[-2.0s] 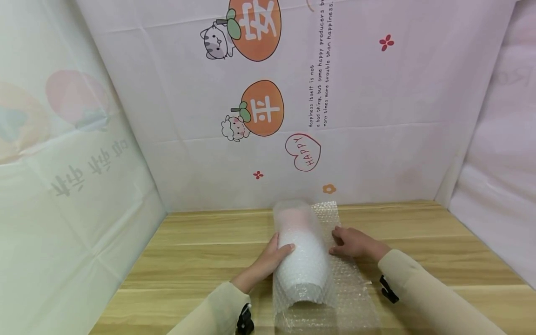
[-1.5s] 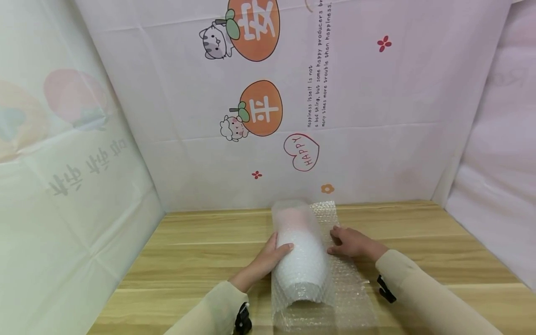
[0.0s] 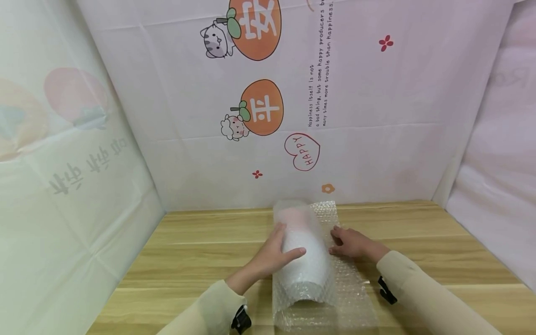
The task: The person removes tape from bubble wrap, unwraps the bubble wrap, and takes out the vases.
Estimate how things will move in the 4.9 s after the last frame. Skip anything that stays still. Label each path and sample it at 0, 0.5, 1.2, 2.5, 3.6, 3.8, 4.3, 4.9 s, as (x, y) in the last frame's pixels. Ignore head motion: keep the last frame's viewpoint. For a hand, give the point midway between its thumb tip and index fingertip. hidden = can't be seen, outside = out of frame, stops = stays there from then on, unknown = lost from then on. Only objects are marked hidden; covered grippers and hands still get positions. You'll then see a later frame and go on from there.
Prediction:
clear bubble wrap sheet: (306, 270) (306, 270) (307, 269) (306, 270) (301, 269) (300, 269) (297, 268) (295, 268)
left hand: (299, 234) (322, 253) (339, 273) (331, 268) (303, 246) (295, 243) (280, 242) (270, 239)

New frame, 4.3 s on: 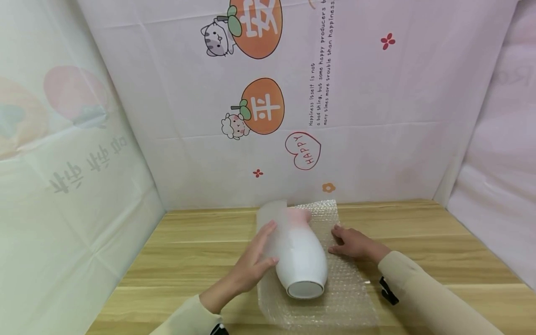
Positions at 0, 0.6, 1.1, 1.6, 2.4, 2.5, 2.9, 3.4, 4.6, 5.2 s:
clear bubble wrap sheet: (298, 267) (296, 268) (294, 267) (292, 267) (288, 267) (287, 267) (284, 267) (280, 267) stops
left hand: (281, 241) (270, 238) (264, 240) (259, 241) (244, 233) (242, 234) (235, 234) (226, 242) (218, 263) (217, 268)

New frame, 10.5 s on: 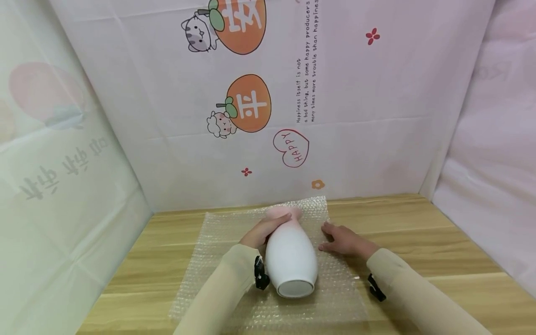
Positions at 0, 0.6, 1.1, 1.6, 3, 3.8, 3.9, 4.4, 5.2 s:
pink and white vase: (291, 253) (292, 253) (293, 253) (294, 254) (293, 254) (281, 249) (277, 247) (263, 237) (243, 227)
left hand: (293, 218) (293, 219) (296, 219) (296, 219) (293, 218) (281, 213) (277, 211) (259, 200) (234, 192)

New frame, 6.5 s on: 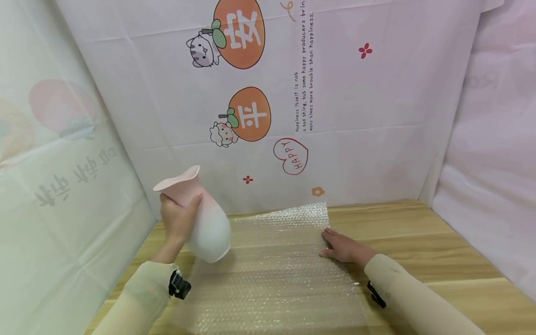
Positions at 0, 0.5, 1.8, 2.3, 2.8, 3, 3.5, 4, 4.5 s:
pink and white vase: (201, 218) (182, 214) (149, 227) (147, 230) (144, 230) (145, 230) (145, 229) (142, 229) hidden
left hand: (192, 192) (176, 192) (146, 205) (143, 210) (140, 210) (142, 210) (141, 208) (137, 207) unknown

